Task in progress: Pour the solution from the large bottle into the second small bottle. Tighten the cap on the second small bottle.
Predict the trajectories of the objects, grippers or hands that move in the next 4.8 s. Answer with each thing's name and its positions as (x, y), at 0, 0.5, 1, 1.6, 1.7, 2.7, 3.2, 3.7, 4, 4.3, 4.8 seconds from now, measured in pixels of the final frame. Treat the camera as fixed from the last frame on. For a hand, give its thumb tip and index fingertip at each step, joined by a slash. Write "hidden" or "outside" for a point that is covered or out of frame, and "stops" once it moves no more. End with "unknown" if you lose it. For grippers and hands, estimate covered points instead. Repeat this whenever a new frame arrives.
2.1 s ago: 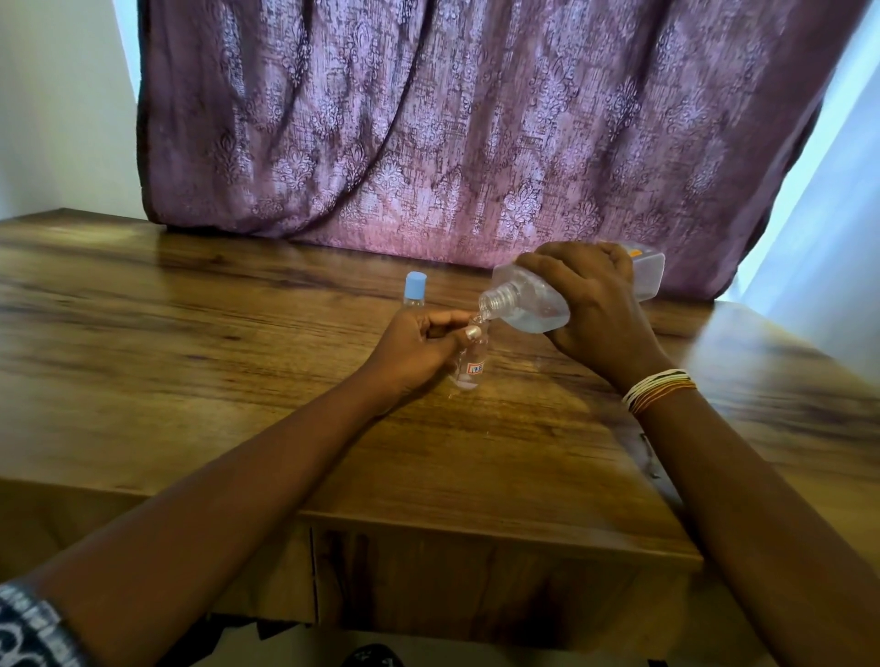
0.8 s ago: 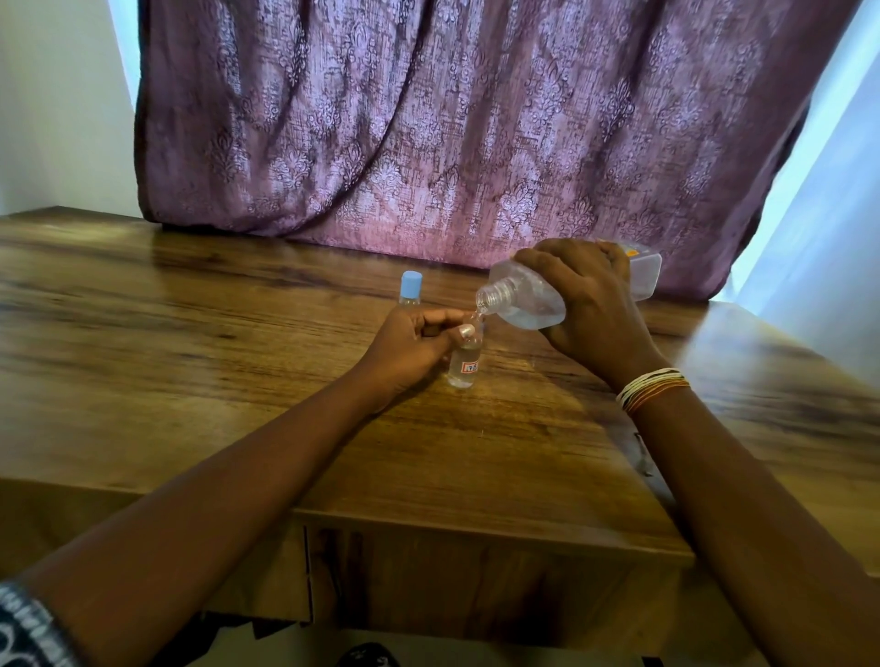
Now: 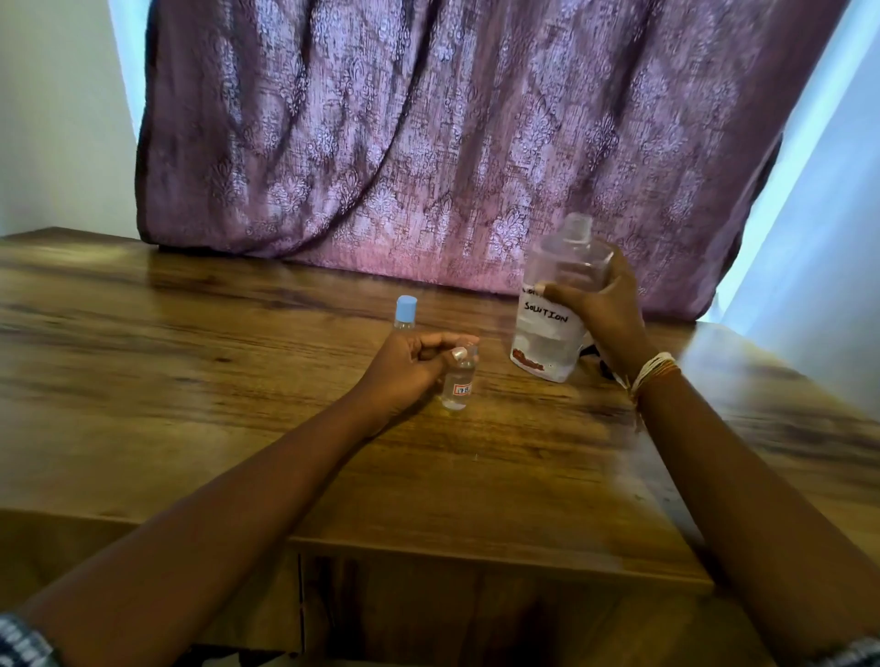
small clear bottle: (459, 380) (459, 378) (458, 378) (458, 376) (459, 376) (458, 378) (460, 379) (460, 377) (454, 375) (451, 371) (447, 339)
small blue cap: hidden hidden (471, 341) (500, 324) (504, 300) (464, 338) (465, 339) (467, 339) (461, 337) (455, 334) (450, 307)
left hand: (463, 357)/(474, 341) (459, 354)/(473, 344) (460, 363)/(476, 349) (465, 373)/(476, 352) (466, 376)/(476, 353) (466, 377)/(474, 363) (466, 378)/(474, 364) (465, 377)/(473, 365) (460, 372)/(469, 360) (460, 381)/(461, 360) (432, 375)/(438, 363)
right hand: (539, 292)/(571, 249) (528, 345)/(552, 303) (540, 377)/(555, 346) (490, 334)/(480, 304) (489, 317)/(478, 292) (469, 341)/(459, 304) (471, 352)/(453, 305) (465, 349)/(457, 307) (460, 349)/(451, 319) (450, 360)/(445, 322) (433, 353)/(445, 329)

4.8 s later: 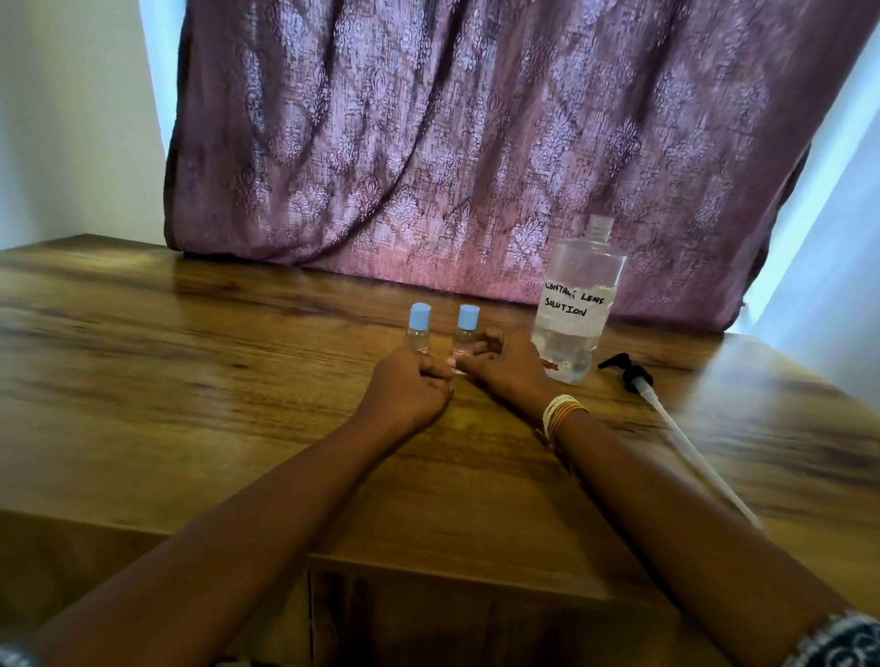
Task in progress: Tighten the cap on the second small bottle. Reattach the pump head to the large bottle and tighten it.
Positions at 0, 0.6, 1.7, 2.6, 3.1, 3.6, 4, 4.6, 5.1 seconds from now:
large clear solution bottle: (577, 304) (577, 304) (525, 346) stops
black pump head with tube: (634, 374) (634, 363) (789, 105) (575, 172) (578, 188) (574, 185) stops
left hand: (447, 386)/(454, 373) (579, 272)/(548, 240) (547, 265)/(554, 271) (554, 265)/(557, 263) (562, 257)/(564, 260) (563, 265)/(565, 263) (566, 268)/(561, 266) (558, 271)/(556, 263) (563, 273)/(554, 264)
right hand: (449, 363)/(462, 339) (622, 370)/(640, 368) (742, 122)/(765, 81) (528, 225)/(562, 231) (541, 227)/(535, 202) (538, 235)/(535, 202) (553, 228)/(533, 198) (521, 237)/(530, 224) (528, 228)/(550, 217)

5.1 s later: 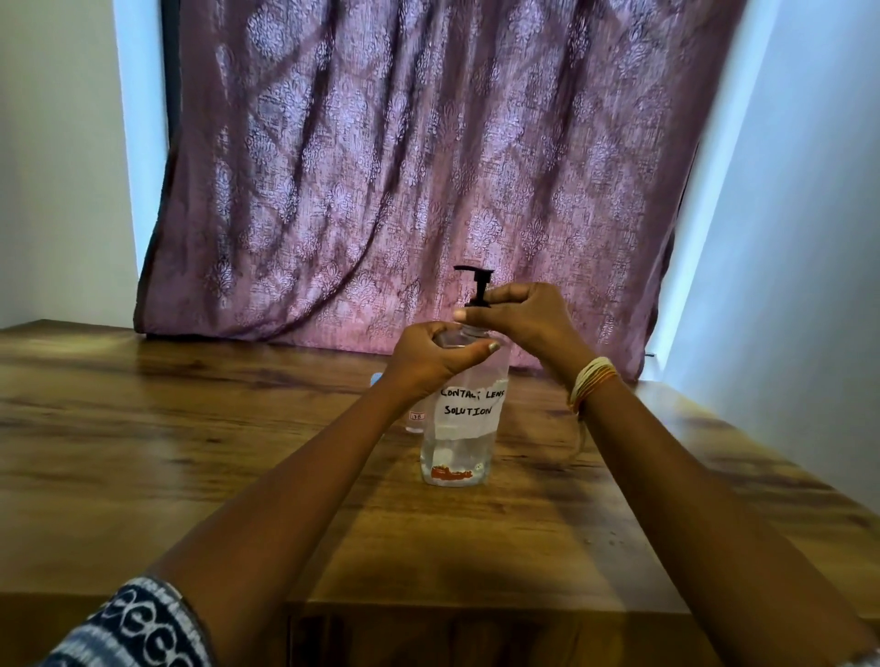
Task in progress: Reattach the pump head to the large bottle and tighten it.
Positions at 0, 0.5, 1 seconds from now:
left hand: (489, 346)/(483, 339) (495, 349)/(479, 342) (418, 391)/(385, 358)
right hand: (459, 314)/(476, 305) (471, 324)/(466, 304) (454, 431)/(472, 386)

